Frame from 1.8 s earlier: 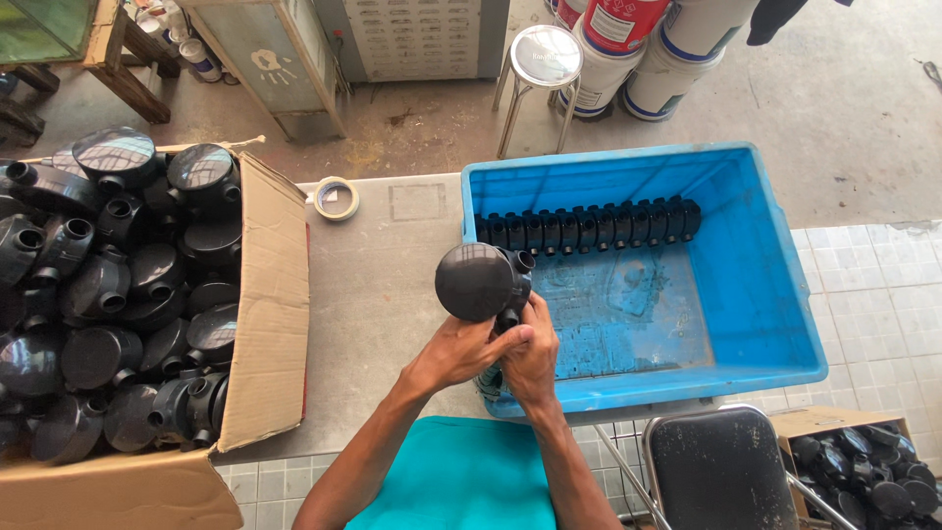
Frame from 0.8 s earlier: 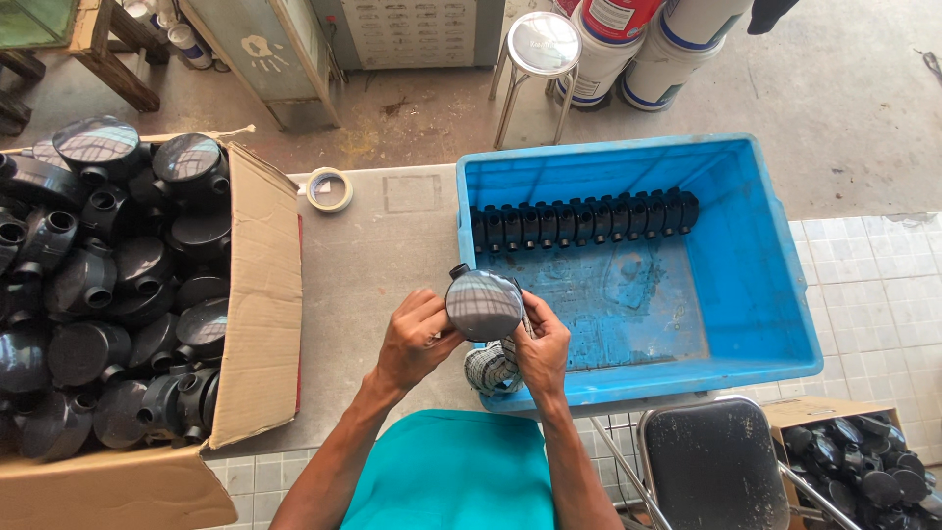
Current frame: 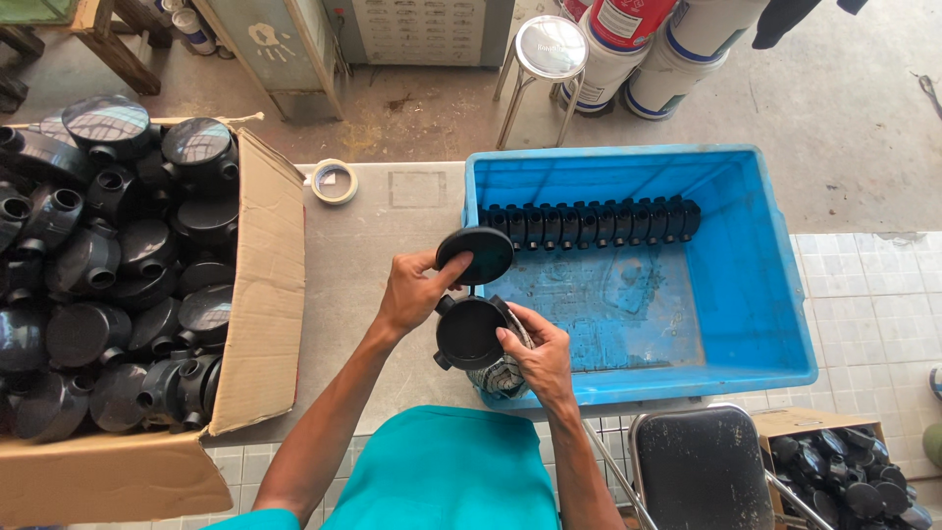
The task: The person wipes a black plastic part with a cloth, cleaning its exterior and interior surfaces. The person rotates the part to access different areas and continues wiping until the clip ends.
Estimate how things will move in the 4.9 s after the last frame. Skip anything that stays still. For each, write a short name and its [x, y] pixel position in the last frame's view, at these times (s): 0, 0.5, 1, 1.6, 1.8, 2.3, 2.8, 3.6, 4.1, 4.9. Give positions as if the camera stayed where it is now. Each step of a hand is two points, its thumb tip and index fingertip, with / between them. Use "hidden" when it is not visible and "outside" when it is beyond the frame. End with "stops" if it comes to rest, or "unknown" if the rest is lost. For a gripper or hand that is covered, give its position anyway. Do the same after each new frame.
black round plastic junction box body: [473, 333] [459, 340] [472, 333] [489, 324] [486, 330] [474, 332] [471, 330] [471, 368] [477, 369] [466, 363]
black round plastic lid: [474, 255] [457, 259] [469, 262] [512, 278] [505, 283] [483, 268] [470, 256] [487, 289] [490, 290] [481, 286]
checkered cloth rag: [500, 374] [500, 377] [503, 379] [498, 375] [502, 378] [499, 381] [497, 379] [535, 330] [500, 317] [525, 341]
left hand: [476, 265]/[468, 294] [447, 264]/[488, 260] [432, 247]/[496, 264] [458, 283]/[500, 275] [450, 285]/[496, 278] [447, 281]/[497, 279] [434, 271]/[488, 276] [451, 297]/[502, 311] [458, 303]/[501, 300] [444, 293]/[496, 309]
right hand: [496, 334]/[502, 308] [488, 340]/[487, 324] [505, 328]/[497, 322] [511, 323]/[502, 333] [512, 324]/[500, 328] [506, 328]/[498, 328] [495, 326]/[493, 324] [533, 304]/[549, 298] [498, 342]/[484, 326] [534, 306]/[534, 292]

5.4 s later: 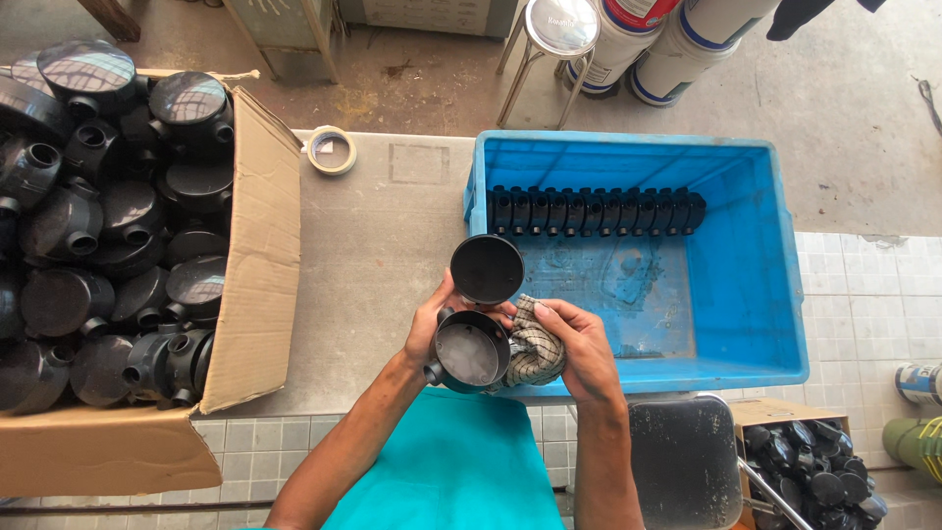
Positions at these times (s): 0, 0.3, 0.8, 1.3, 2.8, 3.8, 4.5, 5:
black round plastic junction box body: [469, 349] [472, 348] [473, 349] [475, 352] [483, 353] [493, 352] [488, 357] [484, 362]
black round plastic lid: [486, 269] [487, 267] [489, 269] [492, 273] [500, 276] [509, 284] [512, 287] [513, 293]
checkered cloth rag: [533, 346] [529, 343] [534, 337] [531, 355] [513, 307] [537, 276] [520, 279] [518, 283]
left hand: [448, 274]/[505, 293] [449, 276]/[501, 289] [451, 275]/[504, 286] [452, 278]/[500, 288] [466, 275]/[512, 293] [483, 283]/[518, 290] [484, 288]/[516, 300] [484, 292]/[517, 301]
right hand: [537, 315]/[529, 312] [536, 315]/[528, 307] [569, 317]/[553, 311] [530, 333]/[526, 309] [514, 339]/[493, 321] [534, 302]/[522, 272] [516, 306]/[499, 279] [519, 315]/[499, 282]

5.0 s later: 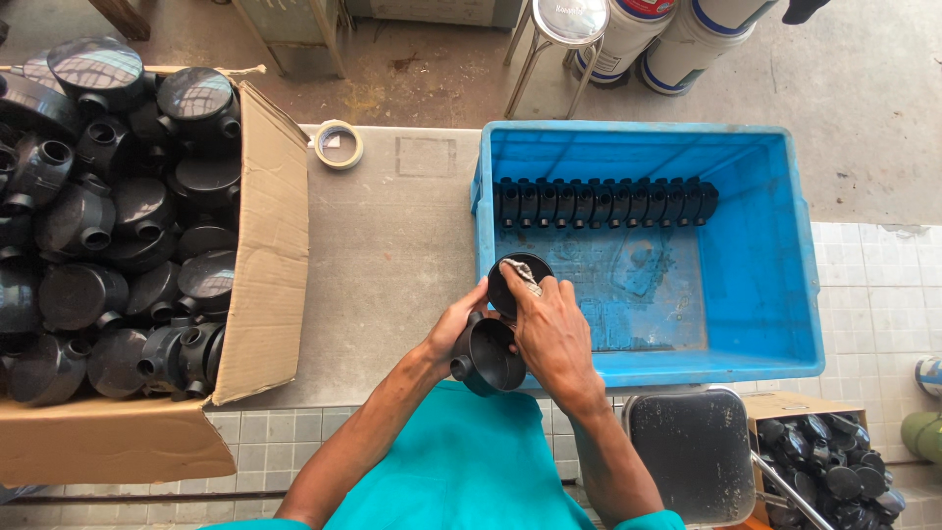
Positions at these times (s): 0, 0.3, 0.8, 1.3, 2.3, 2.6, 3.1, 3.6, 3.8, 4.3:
black round plastic junction box body: [490, 355] [485, 344] [487, 349] [493, 349] [487, 335] [487, 336] [487, 322] [486, 309] [490, 315] [483, 309]
black round plastic lid: [520, 286] [511, 275] [515, 279] [514, 277] [507, 260] [502, 262] [505, 247] [507, 238] stops
checkered cloth rag: [524, 275] [508, 298] [507, 293] [498, 285] [522, 285] [512, 288] [524, 283] [526, 265] [532, 240] [523, 232]
left hand: [489, 285]/[523, 294] [480, 272]/[516, 278] [483, 279]/[517, 287] [477, 280]/[514, 294] [469, 265]/[518, 296] [467, 265]/[511, 288] [469, 252]/[511, 262] [474, 247]/[508, 255] [487, 243]/[523, 255] [481, 241]/[514, 253]
right hand: [525, 307]/[505, 275] [512, 337]/[489, 304] [509, 320]/[486, 300] [501, 314]/[484, 294] [526, 315]/[511, 290] [512, 314]/[497, 292] [526, 305]/[509, 276] [527, 298]/[502, 264] [512, 295]/[510, 236] [499, 283]/[499, 230]

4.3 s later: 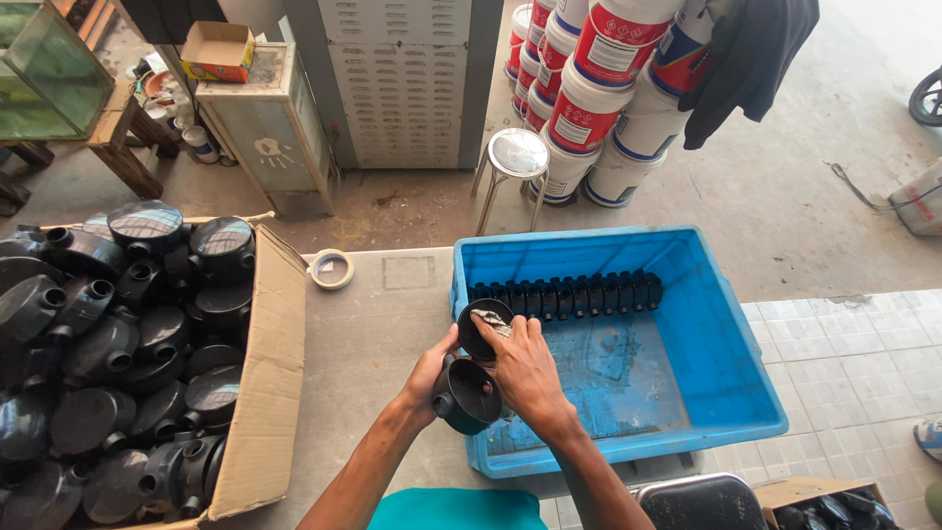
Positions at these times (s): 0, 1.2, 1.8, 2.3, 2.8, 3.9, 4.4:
black round plastic lid: [486, 328] [473, 323] [475, 316] [475, 316] [473, 315] [468, 305] [466, 307]
checkered cloth rag: [493, 322] [481, 315] [491, 314] [499, 316] [475, 334] [490, 333] [494, 334]
left hand: [459, 333]/[488, 341] [451, 325]/[482, 332] [452, 322]/[481, 326] [451, 324]/[479, 327] [453, 316]/[480, 323] [439, 318]/[472, 322] [439, 323]/[471, 322]
right hand: [478, 369]/[474, 323] [463, 366]/[462, 312] [483, 365]/[476, 309] [480, 363]/[483, 311] [478, 372]/[454, 344] [502, 356]/[466, 340] [507, 360]/[474, 341]

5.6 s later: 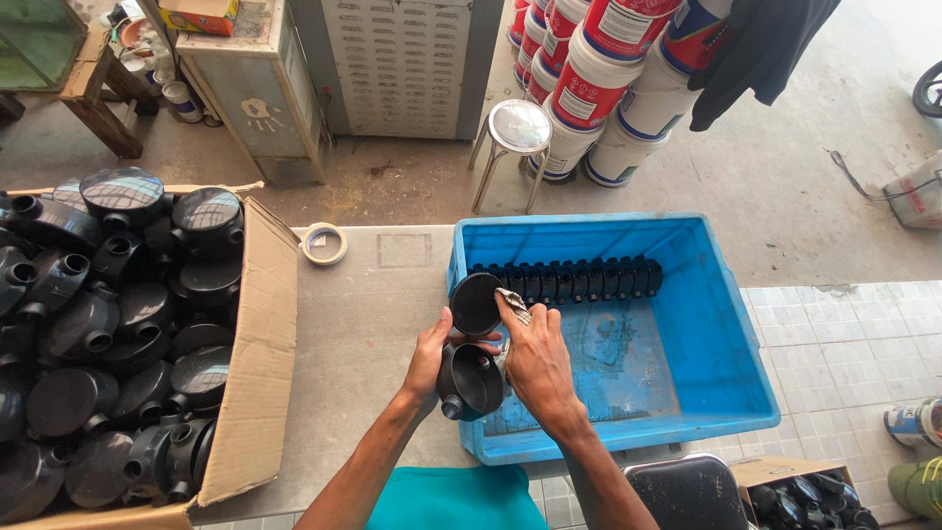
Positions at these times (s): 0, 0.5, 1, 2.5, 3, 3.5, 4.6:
checkered cloth rag: [514, 308] [512, 314] [500, 326] [495, 328] [497, 327] [498, 337] [513, 347]
left hand: [448, 313]/[490, 323] [449, 309]/[490, 322] [456, 317]/[491, 327] [436, 317]/[475, 316] [438, 317]/[475, 312] [449, 319]/[482, 313] [441, 318]/[473, 314]
right hand: [516, 339]/[499, 302] [523, 346]/[496, 309] [509, 350]/[479, 335] [500, 355]/[475, 336] [501, 357]/[478, 340] [488, 356]/[460, 342] [484, 351]/[451, 338]

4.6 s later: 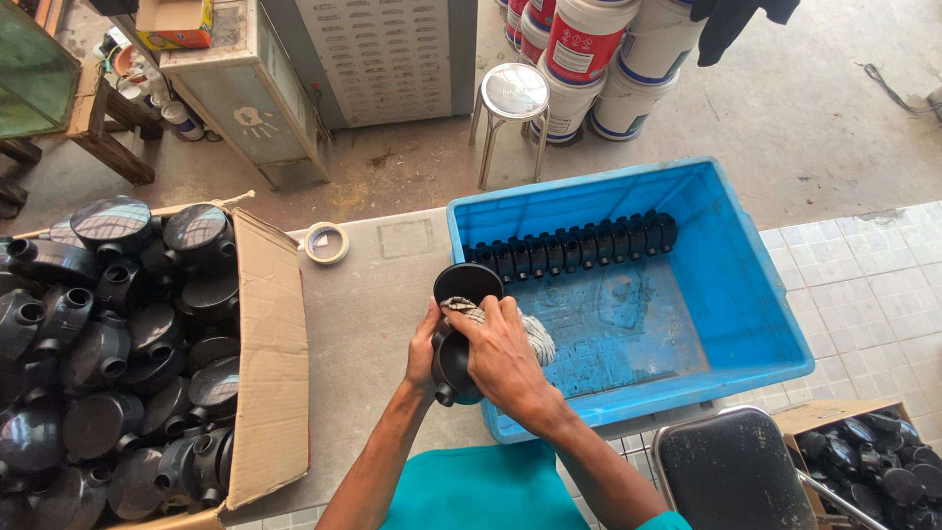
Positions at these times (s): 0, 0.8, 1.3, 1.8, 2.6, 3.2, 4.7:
black round plastic junction box body: [459, 364] [461, 361] [465, 373] [465, 374] [463, 363] [466, 363] [447, 386]
black round plastic lid: [468, 291] [465, 284] [479, 294] [473, 295] [467, 288] [464, 288] [459, 314]
checkered cloth rag: [508, 327] [486, 311] [498, 315] [488, 300] [477, 318] [492, 312] [494, 355]
left hand: [436, 305]/[469, 296] [435, 301]/[468, 292] [449, 307]/[482, 307] [446, 307]/[481, 307] [436, 304]/[470, 304] [441, 304]/[480, 309] [419, 327]/[474, 331]
right hand: [477, 334]/[444, 325] [486, 340]/[461, 316] [484, 335]/[453, 310] [493, 333]/[468, 296] [491, 344]/[454, 328] [505, 336]/[472, 321] [504, 335]/[494, 303]

